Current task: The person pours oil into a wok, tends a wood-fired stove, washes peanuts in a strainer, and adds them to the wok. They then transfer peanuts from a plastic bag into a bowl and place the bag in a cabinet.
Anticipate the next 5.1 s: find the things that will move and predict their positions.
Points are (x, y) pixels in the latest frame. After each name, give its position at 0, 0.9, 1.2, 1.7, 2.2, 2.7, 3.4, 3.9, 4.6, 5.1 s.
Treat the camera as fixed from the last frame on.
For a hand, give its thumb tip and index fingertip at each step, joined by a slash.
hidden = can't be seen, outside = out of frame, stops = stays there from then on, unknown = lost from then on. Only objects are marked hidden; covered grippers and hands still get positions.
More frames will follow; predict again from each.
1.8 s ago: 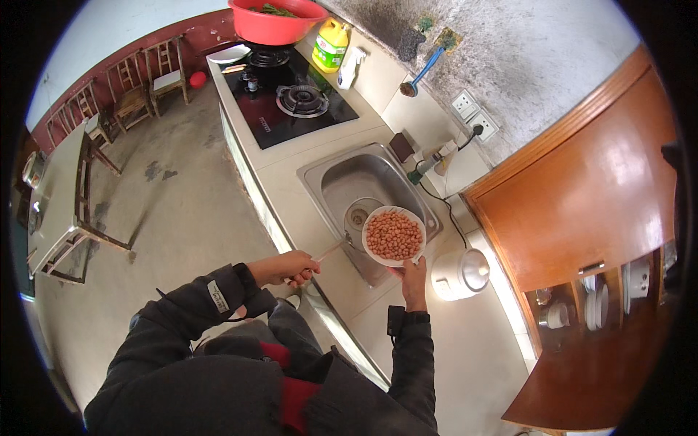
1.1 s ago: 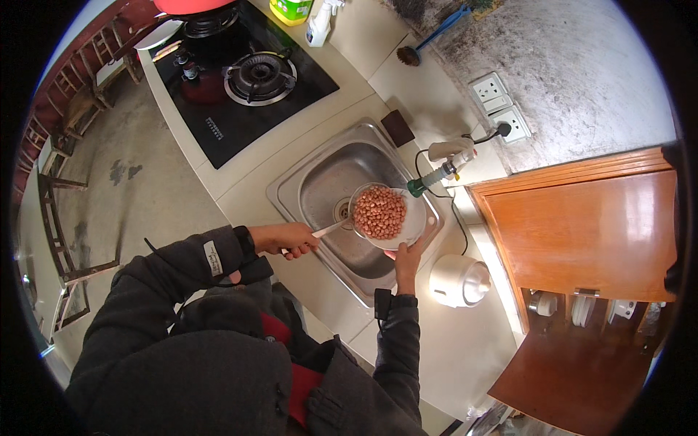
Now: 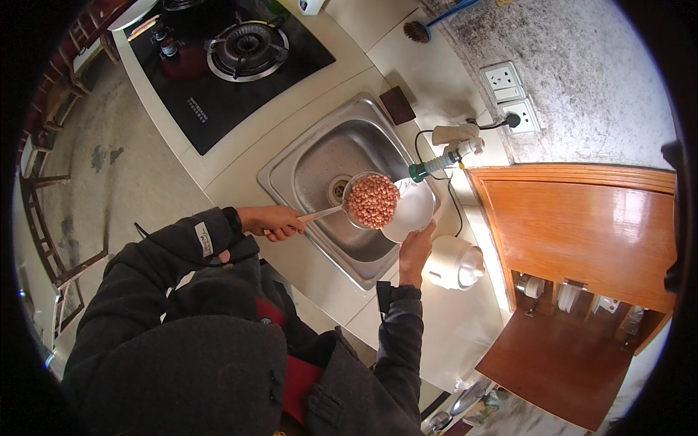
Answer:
white shallow bowl: (408, 210) (410, 223) (412, 262) (403, 300) (429, 281) stops
long-handled mesh strainer: (365, 202) (363, 205) (366, 205) (381, 185) (370, 157) (357, 145) (346, 149) (343, 145) (377, 187) (388, 185)
portion of peanuts: (372, 201) (368, 204) (369, 204) (386, 185) (373, 156) (360, 143) (348, 147) (345, 143) (379, 185) (389, 183)
left hand: (303, 227)/(300, 233) (308, 229)/(304, 234) (305, 227)/(300, 233) (304, 209)/(298, 216) (295, 193)/(288, 201) (282, 195)/(276, 206) (276, 197)/(270, 208) (275, 195)/(269, 205) (313, 219)/(307, 226) (327, 214)/(319, 221)
right hand: (417, 231)/(433, 219) (420, 252)/(436, 243) (410, 291)/(421, 282) (389, 317)/(394, 312) (385, 254)/(383, 249) (339, 197)/(339, 190) (336, 202)/(341, 193) (338, 198)/(341, 190) (446, 194)/(448, 190) (478, 150)/(481, 140)

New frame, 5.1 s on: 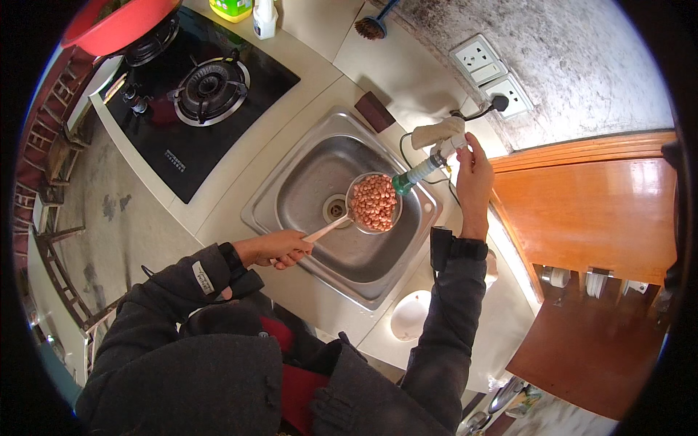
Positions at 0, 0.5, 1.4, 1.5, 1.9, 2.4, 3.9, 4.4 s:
long-handled mesh strainer: (372, 204) (371, 206) (367, 200) (367, 200) (364, 198) (365, 198) (366, 204) (353, 210)
portion of peanuts: (373, 202) (372, 205) (368, 199) (367, 199) (364, 194) (363, 193) (366, 200) (353, 209)
left hand: (312, 245)/(305, 253) (308, 248)/(301, 254) (307, 244)/(300, 251) (307, 244)/(300, 252) (305, 245)/(298, 252) (305, 246)/(297, 251) (307, 248)/(300, 255) (293, 253)/(287, 261)
right hand: (464, 148)/(468, 135) (455, 187)/(459, 176) (381, 223)/(392, 205) (376, 220)/(388, 204) (367, 209)/(374, 194) (370, 209)/(373, 196) (366, 216)/(378, 203) (372, 216)/(379, 208)

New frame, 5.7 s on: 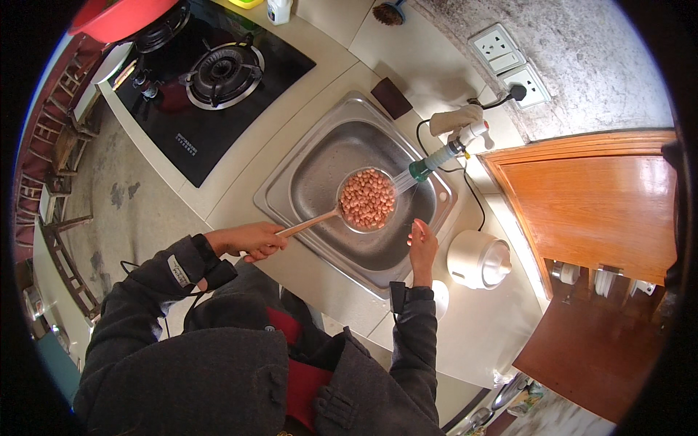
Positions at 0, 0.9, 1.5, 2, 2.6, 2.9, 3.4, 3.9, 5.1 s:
long-handled mesh strainer: (364, 201) (400, 186) (373, 175) (396, 207) (376, 185) (394, 199) (385, 200) (357, 225) outside
portion of peanuts: (366, 198) (401, 185) (375, 173) (397, 206) (377, 182) (394, 197) (386, 200) (358, 216) outside
white faucet handle: (480, 130) (480, 130) (480, 130) (480, 130) (482, 134) (483, 133) (486, 135) (502, 148) hidden
left hand: (288, 241)/(282, 246) (344, 226)/(336, 232) (307, 220)/(301, 228) (331, 244)/(323, 249) (308, 228)/(299, 234) (324, 234)/(315, 241) (312, 227)/(299, 231) (259, 254)/(249, 255) outside/(368, 434)
right hand: (415, 224)/(416, 219) (413, 227)/(413, 221) (420, 226)/(420, 220) (462, 198)/(463, 190) (490, 155)/(496, 145) (487, 152)/(493, 143) (486, 150)/(495, 144) (403, 248)/(404, 240) outside

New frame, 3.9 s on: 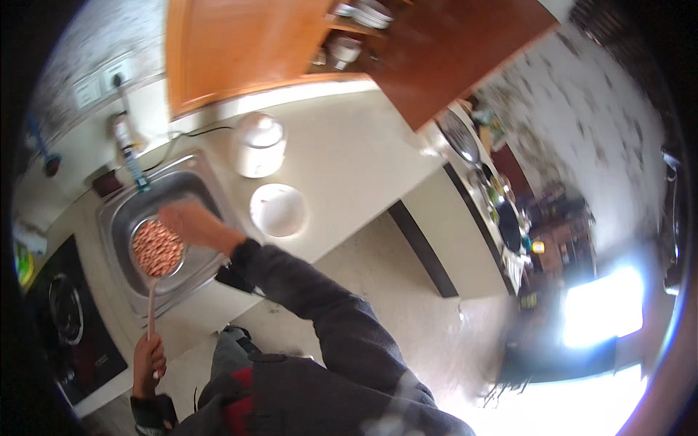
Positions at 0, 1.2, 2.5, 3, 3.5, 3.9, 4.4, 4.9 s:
long-handled mesh strainer: (157, 251) (488, 320) (518, 223) (515, 224) (502, 227) (504, 225) (505, 225) (501, 243)
portion of peanuts: (157, 247) (487, 320) (498, 226) stops
left hand: (154, 336)/(155, 344) (457, 292)/(450, 299) (492, 250)/(489, 254) (496, 249)/(494, 251) (503, 244)/(501, 246) (507, 239)/(505, 241) stops
right hand: (169, 221)/(169, 218) (477, 333)/(474, 332) (511, 236)/(511, 237) (516, 245)/(514, 244) (509, 244)/(508, 246) (512, 244)/(509, 245) (511, 243)/(509, 245) (507, 265)/(506, 264)

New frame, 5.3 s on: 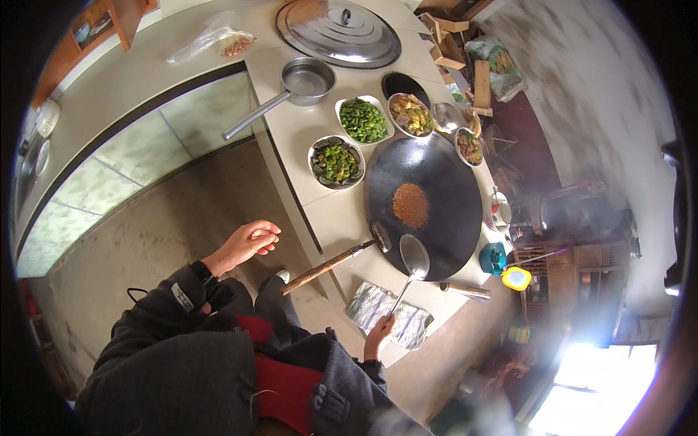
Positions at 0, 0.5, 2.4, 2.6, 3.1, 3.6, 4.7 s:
white shallow bowl: (43, 157) hidden (36, 156) (33, 156) (64, 174) (148, 217) (272, 285)
long-handled mesh strainer: (414, 256) (411, 257) hidden hidden hidden (392, 264) (407, 266)
left hand: (271, 235)/(277, 234) (254, 242)/(261, 238) (45, 177)/(47, 180) (44, 182)/(46, 186) (70, 185)/(77, 176) (138, 214)/(151, 202) (241, 246)/(249, 241)
right hand: (382, 317)/(389, 313) (384, 320)/(382, 317) (46, 154)/(48, 154) (46, 151)/(48, 153) (81, 179)/(83, 178) (388, 216)/(413, 217) (368, 318)/(377, 318)

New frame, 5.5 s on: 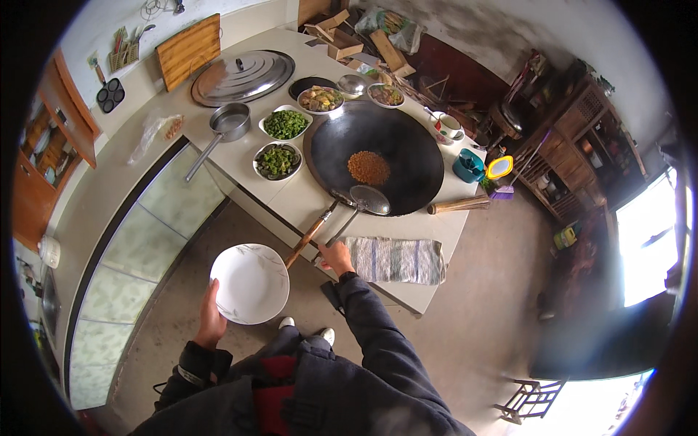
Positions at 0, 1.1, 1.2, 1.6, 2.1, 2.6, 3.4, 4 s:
white shallow bowl: (250, 283) (273, 274) (278, 274) (312, 288) (305, 292) (291, 282) (324, 265) (345, 255)
striped dish cloth: (395, 261) (406, 277) (418, 284) (344, 269) (295, 306) (361, 312) (441, 263) (396, 273)
left hand: (217, 287)/(224, 276) (239, 269)/(248, 261) (247, 267)/(257, 259) (303, 276)/(305, 261) (282, 270)/(292, 267) (272, 265)/(278, 256) (292, 252)/(298, 259) (316, 249)/(317, 245)
right hand: (320, 244)/(327, 254) (415, 281)/(421, 282) (423, 282)/(425, 277) (328, 271)/(344, 261) (287, 310)/(287, 294) (358, 304)/(363, 291) (445, 258)/(451, 252) (374, 288)/(370, 275)

